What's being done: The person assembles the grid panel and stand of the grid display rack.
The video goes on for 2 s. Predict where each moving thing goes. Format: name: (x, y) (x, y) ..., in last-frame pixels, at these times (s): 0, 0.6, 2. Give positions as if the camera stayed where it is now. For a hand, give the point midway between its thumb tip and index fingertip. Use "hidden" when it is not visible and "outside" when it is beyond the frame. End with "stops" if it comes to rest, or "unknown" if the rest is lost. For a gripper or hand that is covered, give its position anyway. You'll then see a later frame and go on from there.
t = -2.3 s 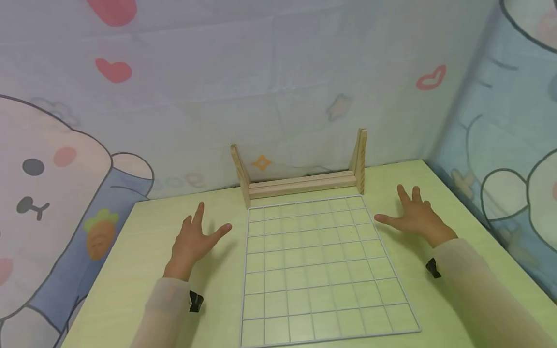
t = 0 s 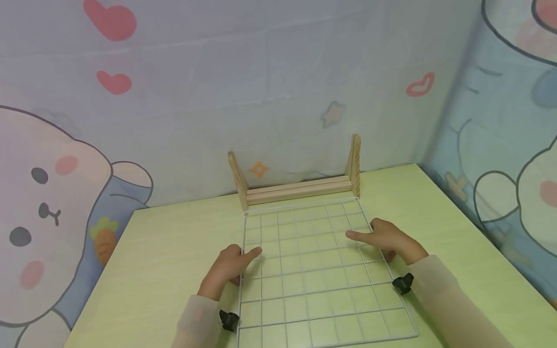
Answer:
white wire grid panel: (313, 268) (316, 260) (313, 248)
left hand: (253, 250) (253, 242) (244, 223)
right hand: (352, 232) (357, 218) (322, 225)

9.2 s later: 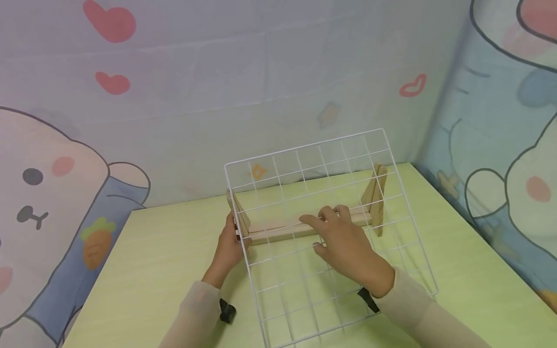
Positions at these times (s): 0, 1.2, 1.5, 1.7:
white wire grid panel: (326, 232) (321, 178) (316, 158) (313, 144)
wooden rack stand: (309, 229) (315, 239) stops
left hand: (245, 220) (250, 234) stops
right hand: (305, 228) (298, 182) (291, 164) (287, 153)

